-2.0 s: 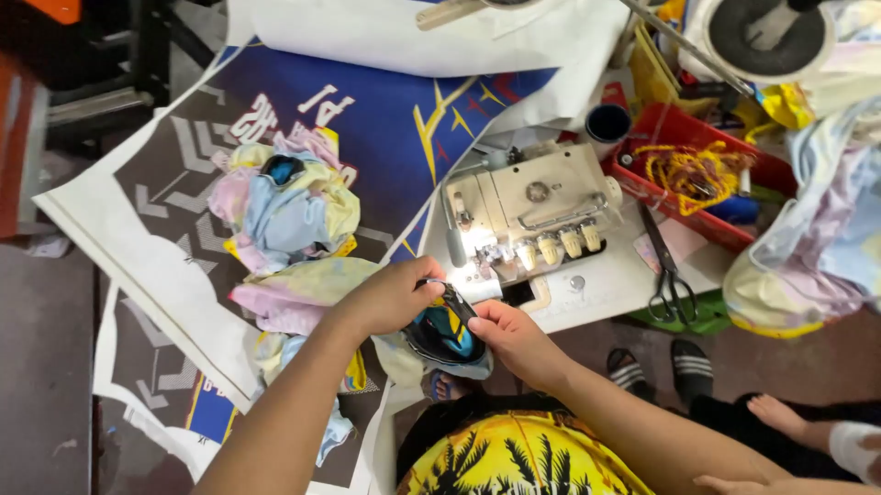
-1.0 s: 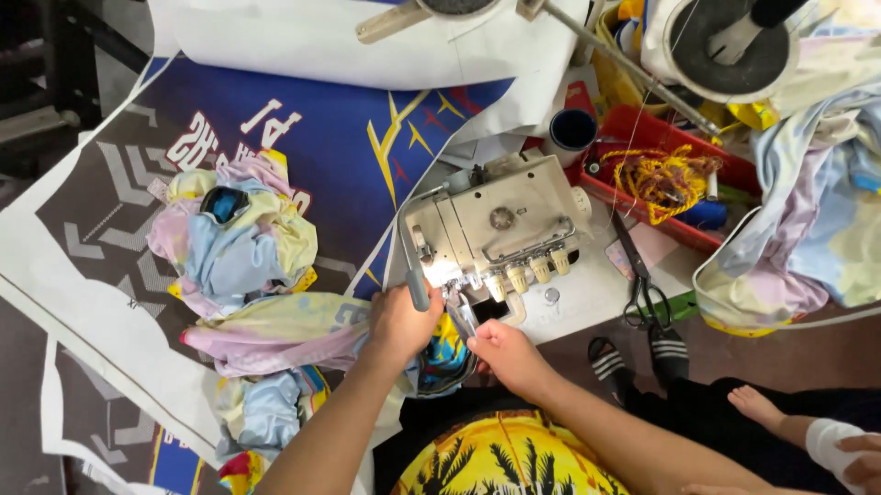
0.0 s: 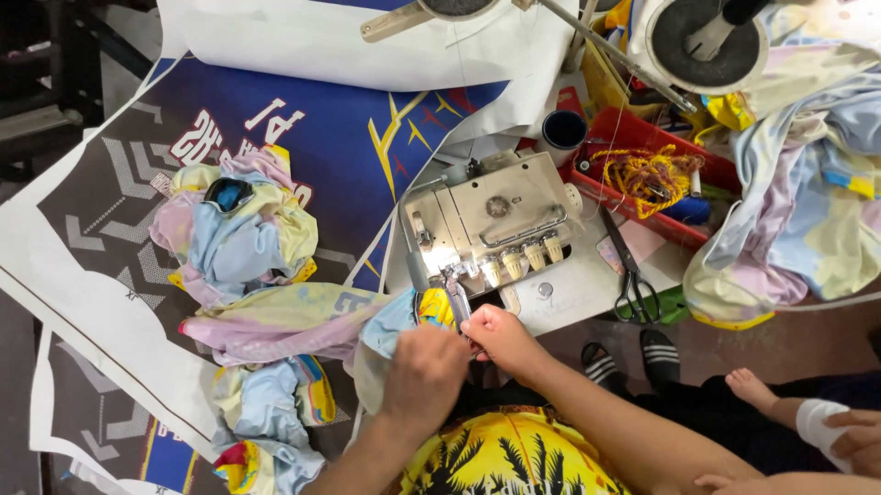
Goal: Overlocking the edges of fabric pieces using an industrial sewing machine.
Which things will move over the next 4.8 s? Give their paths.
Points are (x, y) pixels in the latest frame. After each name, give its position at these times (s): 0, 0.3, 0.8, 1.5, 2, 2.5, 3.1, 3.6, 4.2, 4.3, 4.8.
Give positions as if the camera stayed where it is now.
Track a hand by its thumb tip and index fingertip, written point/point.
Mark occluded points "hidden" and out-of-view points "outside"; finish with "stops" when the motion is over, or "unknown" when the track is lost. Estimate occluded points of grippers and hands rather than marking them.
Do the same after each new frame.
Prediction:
pastel tie-dye shirt with dark collar: (330, 325) (323, 328) (326, 328) (323, 333) (326, 324) (329, 324) (327, 324) (312, 331) (324, 327) stops
left hand: (459, 344)/(461, 367) (456, 378)/(442, 374) (432, 340)/(427, 336) (467, 354)/(455, 372) (468, 335)/(464, 309) (472, 333)/(466, 310) (475, 369)/(440, 357) (410, 346)/(403, 342) (461, 384)/(456, 387) (461, 386)/(464, 386) (466, 333)/(462, 324)
right hand: (462, 324)/(471, 333) (458, 326)/(462, 338) (447, 326)/(427, 334) (469, 350)/(474, 355) (468, 345)/(469, 344) (465, 333)/(472, 337) (466, 326)/(472, 330) (451, 334)/(444, 328) (472, 341)/(458, 349) (471, 319)/(469, 340) (460, 337)/(473, 340)

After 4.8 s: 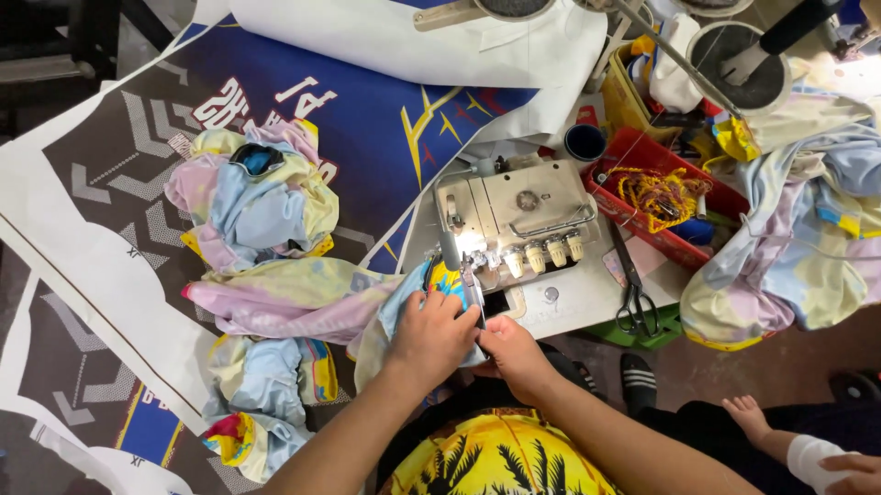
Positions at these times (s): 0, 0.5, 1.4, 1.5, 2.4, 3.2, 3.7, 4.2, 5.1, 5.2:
pastel tie-dye shirt with dark collar: (337, 302) (334, 303) (324, 301) (323, 300) (343, 302) (335, 302) (337, 304) (314, 296) (341, 307) (336, 306)
left hand: (475, 325)/(471, 316) (475, 321)/(469, 316) (442, 325)/(426, 312) (443, 333)/(424, 322) (486, 369)/(473, 373) (473, 326)/(473, 320) (485, 327)/(468, 322) (436, 329)/(428, 322) (495, 368)/(480, 385) (484, 328)/(492, 325)
right hand: (468, 328)/(478, 334) (465, 327)/(476, 335) (475, 303)/(476, 307) (473, 300)/(473, 304) (475, 320)/(459, 331) (474, 336)/(479, 341) (477, 320)/(475, 323) (479, 310)/(472, 314) (476, 341)/(497, 348) (475, 344)/(474, 345)

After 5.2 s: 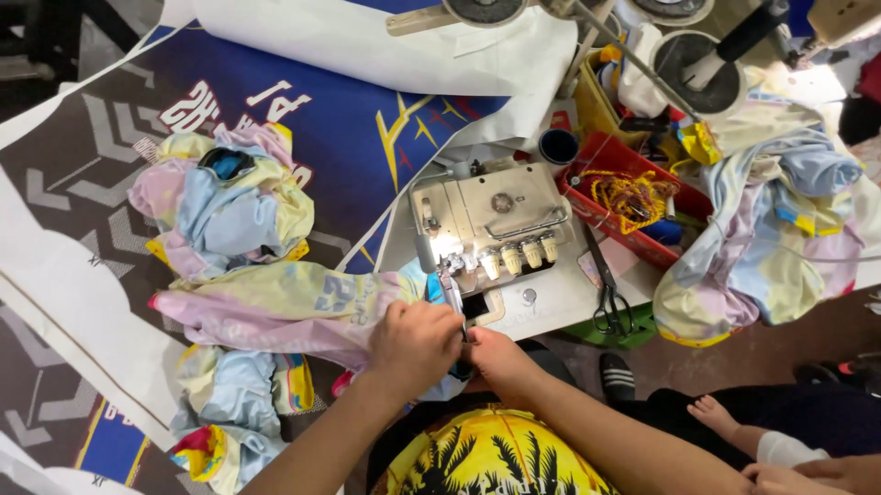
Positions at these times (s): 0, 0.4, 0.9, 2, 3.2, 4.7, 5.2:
left hand: (461, 332)/(469, 329) (451, 332)/(446, 327) (450, 330)/(450, 308) (431, 334)/(426, 331) (457, 325)/(452, 309) (453, 338)/(456, 353) (442, 320)/(450, 330)
right hand: (452, 348)/(452, 350) (454, 342)/(466, 351) (448, 334)/(457, 344) (432, 322)/(426, 330) (454, 332)/(457, 337) (418, 346)/(408, 345) (438, 336)/(429, 325)

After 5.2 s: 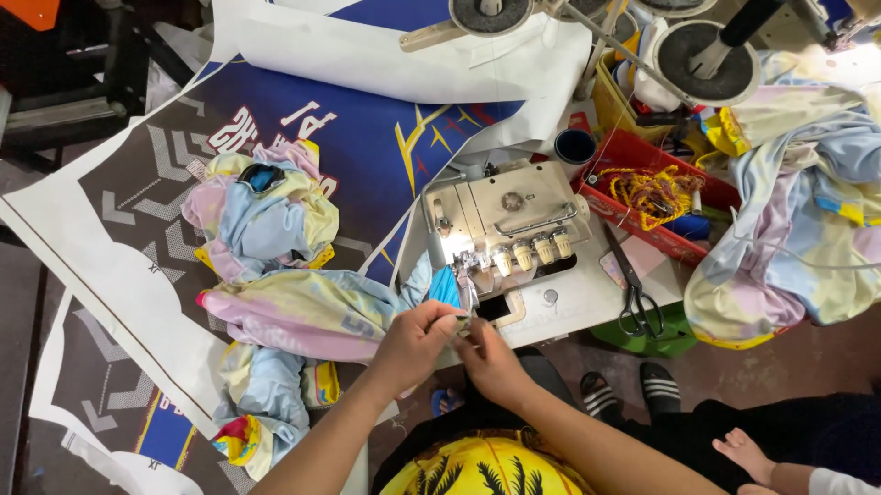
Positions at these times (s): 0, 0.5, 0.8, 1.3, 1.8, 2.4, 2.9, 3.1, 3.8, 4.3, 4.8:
left hand: (454, 317)/(463, 327) (468, 351)/(465, 364) (476, 361)/(469, 368) (479, 359)/(470, 365) (476, 340)/(472, 336) (457, 291)/(451, 300) (449, 305)/(442, 308) (435, 315)/(460, 314) (431, 325)/(459, 319) (451, 322)/(461, 313) (447, 305)/(450, 297)
right hand: (454, 335)/(446, 325) (486, 306)/(469, 316) (477, 318)/(475, 326) (478, 324)/(481, 328) (481, 319)/(477, 327) (481, 287)/(493, 299) (485, 317)/(487, 324) (490, 335)/(492, 345) (490, 336)/(492, 345) (486, 322)/(484, 328) (485, 308)/(483, 312)

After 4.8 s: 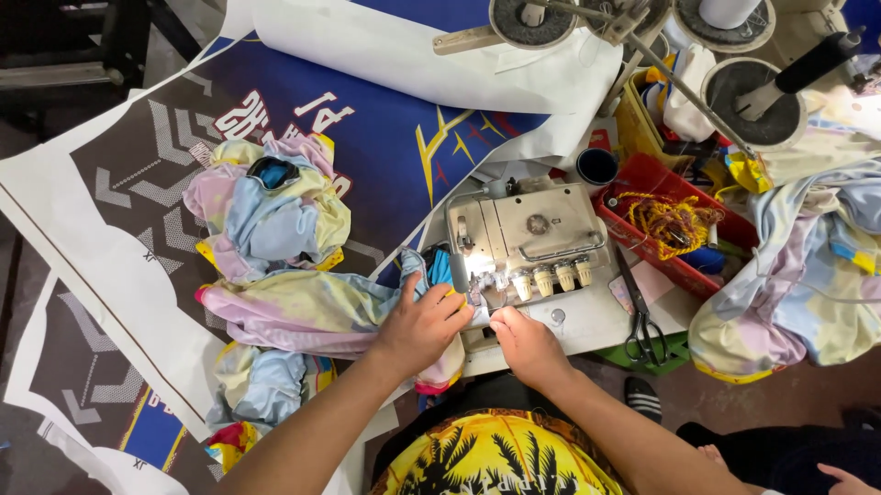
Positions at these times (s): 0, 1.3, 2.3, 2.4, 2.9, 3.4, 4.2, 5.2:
black-handled scissors: (640, 311) (639, 310) (507, 356) (505, 355) (563, 370) (648, 341) (649, 291) (656, 298)
left hand: (459, 319)/(463, 312) (382, 278)/(373, 275) (396, 362)/(389, 355) (396, 363)/(389, 357) (315, 356)/(320, 331) (394, 355)/(387, 377) (390, 311)/(389, 327) (445, 359)/(424, 333)
right hand: (496, 325)/(493, 327) (636, 345)/(650, 317) (530, 372)/(510, 358) (533, 375)/(511, 358) (591, 412)/(578, 382) (660, 380)/(658, 354) (667, 327)/(662, 302) (449, 319)/(455, 336)

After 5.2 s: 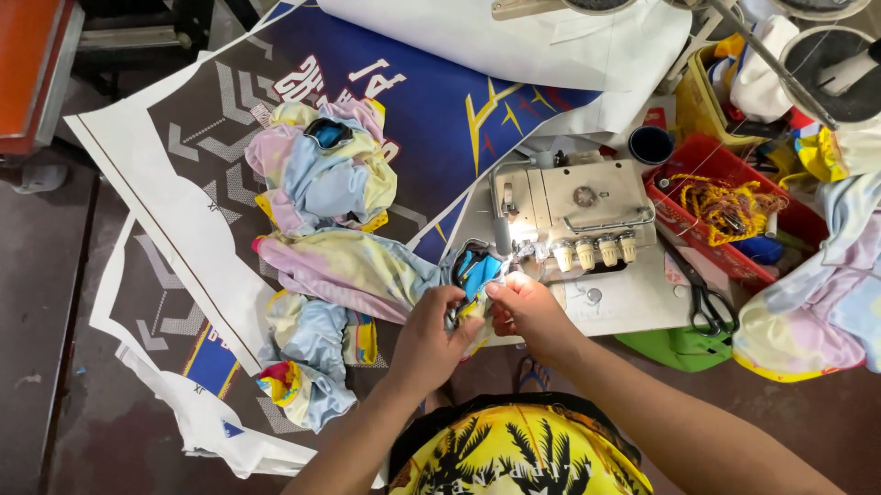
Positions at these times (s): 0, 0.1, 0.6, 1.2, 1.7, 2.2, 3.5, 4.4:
pastel tie-dye shirt with dark collar: (374, 275) (377, 277) (391, 275) (397, 276) (393, 274) (388, 274) (389, 249) (388, 265)
left hand: (481, 321)/(461, 294) (472, 320)/(460, 297) (479, 306)/(479, 299) (469, 311)/(476, 308) (475, 322)/(479, 317) (491, 317)/(496, 313) (450, 291)/(444, 281) (454, 314)/(450, 328)
right hand: (486, 285)/(490, 302) (487, 286)/(494, 302) (507, 295)/(515, 309) (507, 309)/(511, 279) (509, 289)/(495, 287) (504, 308)/(496, 290) (492, 297)/(483, 286) (476, 325)/(463, 328)

